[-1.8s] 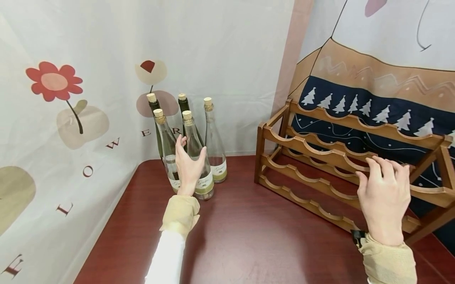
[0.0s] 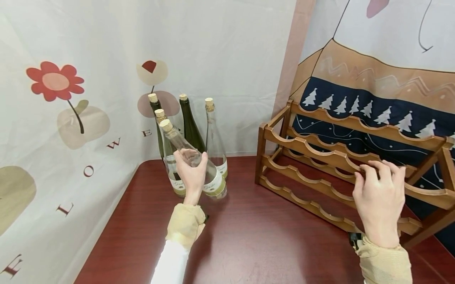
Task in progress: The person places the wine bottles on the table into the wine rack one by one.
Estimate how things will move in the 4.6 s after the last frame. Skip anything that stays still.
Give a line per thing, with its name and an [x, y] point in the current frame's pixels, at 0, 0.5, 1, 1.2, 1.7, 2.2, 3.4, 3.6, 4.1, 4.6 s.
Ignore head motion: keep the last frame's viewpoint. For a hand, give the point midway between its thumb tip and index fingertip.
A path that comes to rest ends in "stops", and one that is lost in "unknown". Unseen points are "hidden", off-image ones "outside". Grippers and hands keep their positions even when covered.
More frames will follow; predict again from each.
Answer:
clear glass wine bottle with cork: [196, 163] [197, 174] [206, 185] [212, 188] [220, 192] [224, 193] [244, 184] [246, 185] [246, 191] [246, 195]
left hand: [190, 152] [186, 160] [193, 173] [196, 176] [203, 180] [208, 181] [221, 193] [220, 193] [223, 188] [220, 189]
right hand: [357, 169] [315, 165] [260, 186] [252, 194] [245, 200] [246, 203] [265, 194] [267, 194] [267, 196] [266, 198]

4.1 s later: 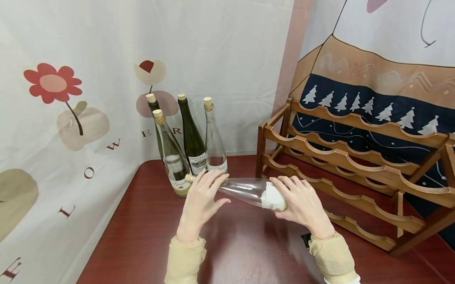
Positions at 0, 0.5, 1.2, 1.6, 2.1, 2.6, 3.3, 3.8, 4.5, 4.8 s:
clear glass wine bottle with cork: [246, 191] [246, 195] [248, 198] [248, 201] [251, 203] [259, 204] [277, 216] [293, 226] [313, 236] [319, 236]
left hand: [223, 188] [219, 189] [213, 195] [213, 201] [216, 208] [220, 214] [237, 227] [252, 236] [269, 247] [276, 252]
right hand: [267, 196] [266, 198] [268, 200] [268, 202] [272, 203] [307, 169] [368, 172] [372, 175] stops

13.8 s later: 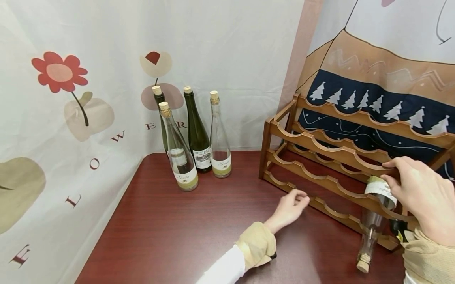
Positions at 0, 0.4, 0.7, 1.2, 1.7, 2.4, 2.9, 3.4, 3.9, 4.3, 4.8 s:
clear glass wine bottle with cork: [178, 149] [178, 149] [178, 149] [178, 149] [178, 149] [178, 149] [178, 155] [178, 161] [177, 166] [181, 173] [187, 177]
left hand: [302, 198] [251, 165] [214, 152] [168, 137] [168, 129] [172, 134] [169, 141] [165, 148] [165, 155] [163, 161] [164, 167]

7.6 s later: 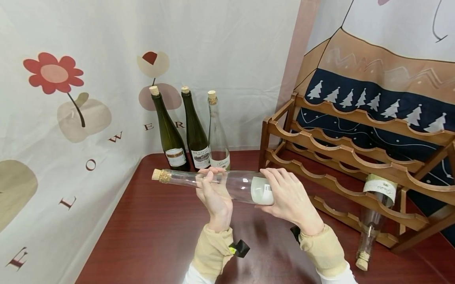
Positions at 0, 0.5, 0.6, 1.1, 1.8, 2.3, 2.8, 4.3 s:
clear glass wine bottle with cork: [228, 185] [232, 181] [233, 179] [250, 171] [258, 171] [256, 178] [255, 182] [254, 185]
left hand: [203, 173] [208, 167] [211, 165] [228, 167] [227, 171] [231, 175] [230, 177] [226, 181]
right hand: [253, 190] [259, 188] [261, 187] [274, 180] [281, 177] [279, 182] [277, 184] [274, 186]

